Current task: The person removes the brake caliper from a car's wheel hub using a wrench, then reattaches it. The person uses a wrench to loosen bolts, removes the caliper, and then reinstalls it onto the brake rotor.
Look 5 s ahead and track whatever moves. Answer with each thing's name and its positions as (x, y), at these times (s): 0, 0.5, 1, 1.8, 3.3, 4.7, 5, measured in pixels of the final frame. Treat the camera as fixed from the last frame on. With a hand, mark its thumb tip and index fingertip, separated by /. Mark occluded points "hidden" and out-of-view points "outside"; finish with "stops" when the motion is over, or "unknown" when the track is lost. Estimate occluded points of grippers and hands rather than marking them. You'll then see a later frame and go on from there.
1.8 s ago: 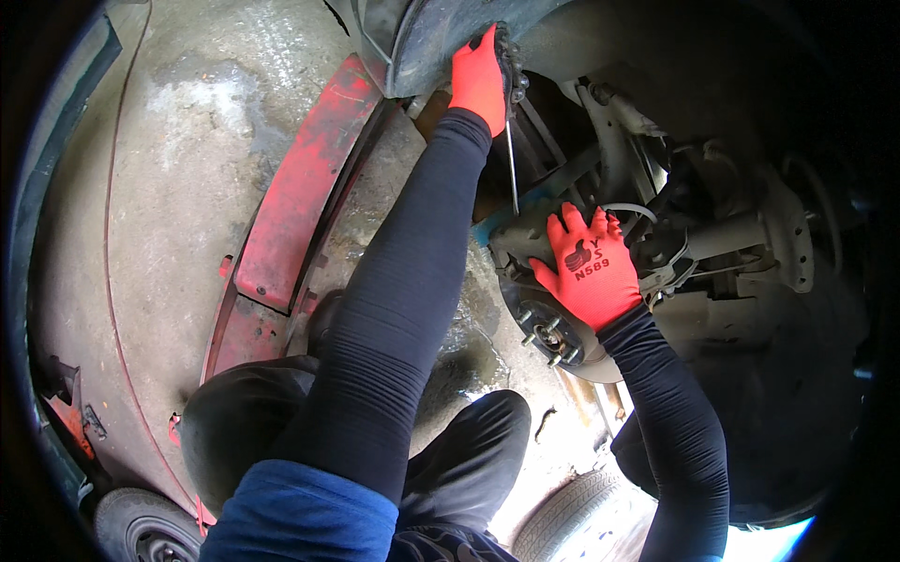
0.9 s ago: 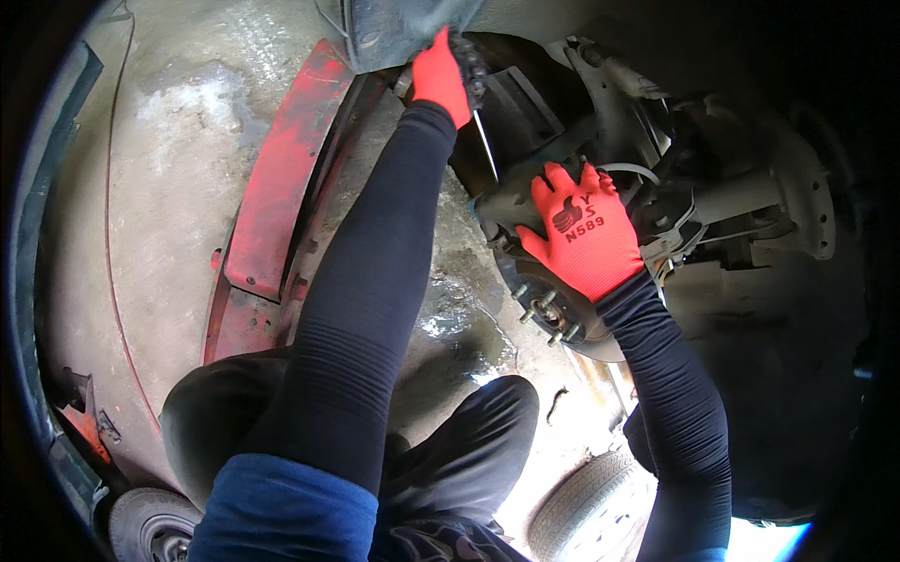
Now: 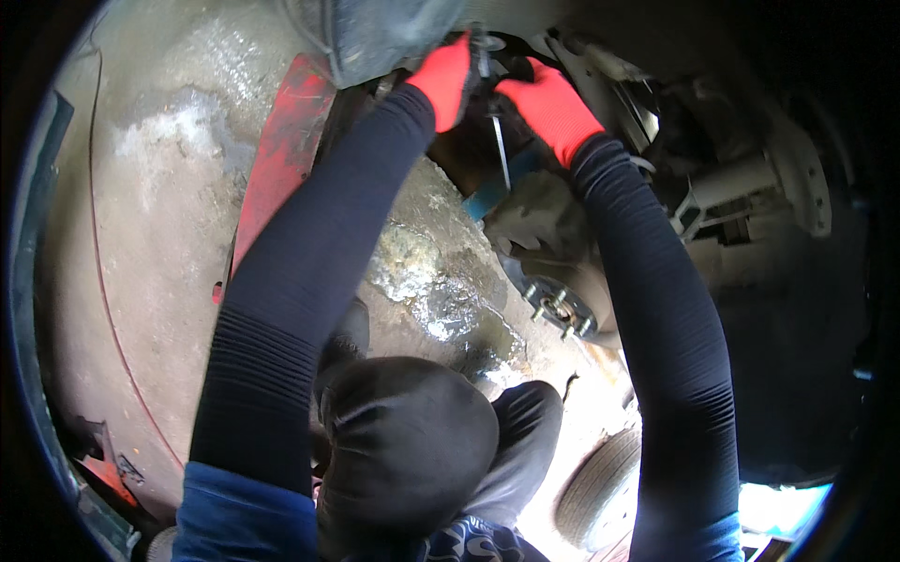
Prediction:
screwdriver with black handle: (495, 119) (510, 117) (521, 128) (537, 134) (515, 129) (489, 146) (491, 154)
grey metal brake caliper: (541, 225) (541, 225) (541, 225) (541, 225) (541, 225) (515, 219) (514, 224)
left hand: (473, 29)/(504, 51) (494, 192)/(514, 194) (505, 183)/(527, 186) (509, 184)/(524, 190) (499, 179)/(521, 186) (507, 180)/(529, 188) (506, 181)/(529, 189)
right hand: (498, 82)/(514, 65) (493, 53)/(486, 45) (501, 73)/(502, 65) (521, 83)/(518, 86) (496, 45)/(485, 65) (436, 57)/(447, 71) (435, 60)/(449, 71)

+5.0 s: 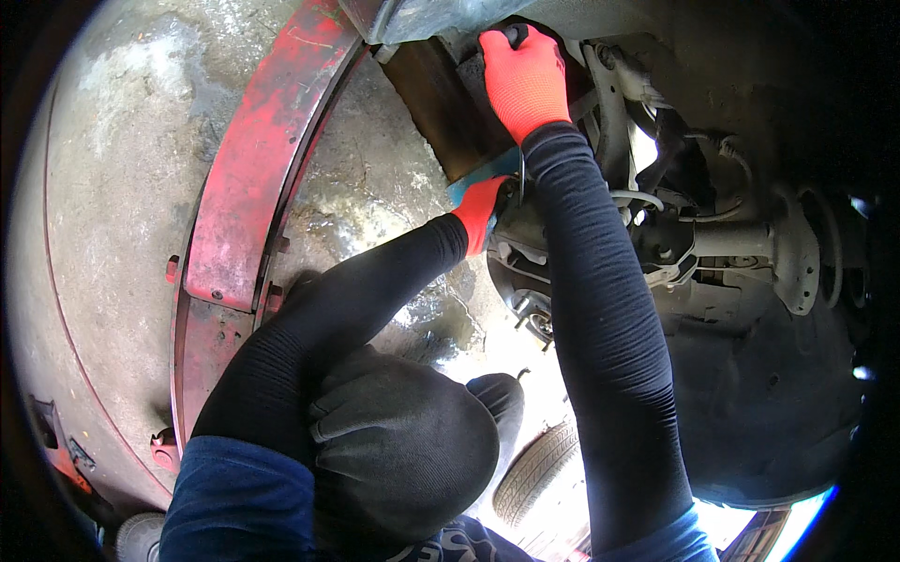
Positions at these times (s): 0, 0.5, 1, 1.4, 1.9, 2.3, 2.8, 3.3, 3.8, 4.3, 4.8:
screwdriver with black handle: (522, 155) (547, 118) (551, 134) (530, 135) (528, 140) (543, 123) (601, 103) (592, 129) (586, 127) (586, 133) (639, 99)
grey metal brake caliper: (527, 233) (549, 231) (550, 232) (539, 230) (533, 223) (542, 225) (553, 223) (552, 223) (550, 225) (549, 224) (565, 236)
left hand: (511, 176)/(533, 189) (517, 173)/(535, 188) (519, 172)/(542, 188) (512, 165)/(530, 178) (508, 160)/(527, 172) (513, 165)/(532, 176) (516, 164)/(534, 176) (527, 167)/(538, 179) (528, 166)/(539, 177) (522, 164)/(533, 172) (520, 178)/(533, 188)
right hand: (492, 37)/(498, 51) (546, 28)/(535, 37) (544, 63)/(540, 65) (508, 34)/(516, 51) (504, 30)/(512, 45) (563, 24)/(555, 33) (615, 12)/(600, 28) (601, 43)/(587, 60) (594, 17)/(583, 35) (590, 13)/(581, 35) (662, 16)/(651, 22)

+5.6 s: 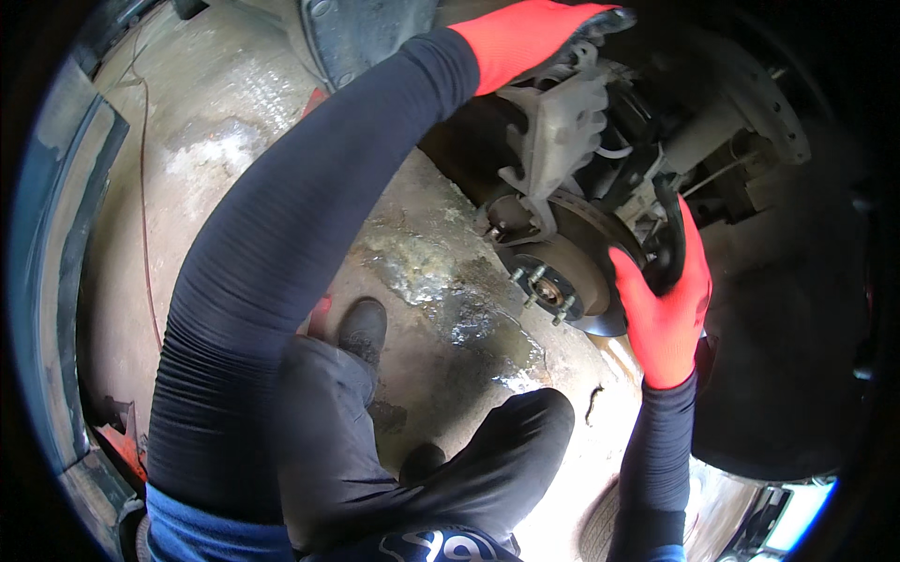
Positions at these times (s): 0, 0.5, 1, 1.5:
screwdriver with black handle: (667, 204) (666, 291) (658, 355) (647, 400)
grey metal brake caliper: (560, 129) (561, 128) (558, 129) (508, 183)
left hand: (613, 16)/(616, 40) (505, 56)/(516, 46) (521, 116)/(564, 72) (451, 147)/(464, 153)
right hand: (619, 255)/(665, 196) (564, 184)/(587, 105) (557, 175)/(574, 102) (631, 402)/(657, 366)

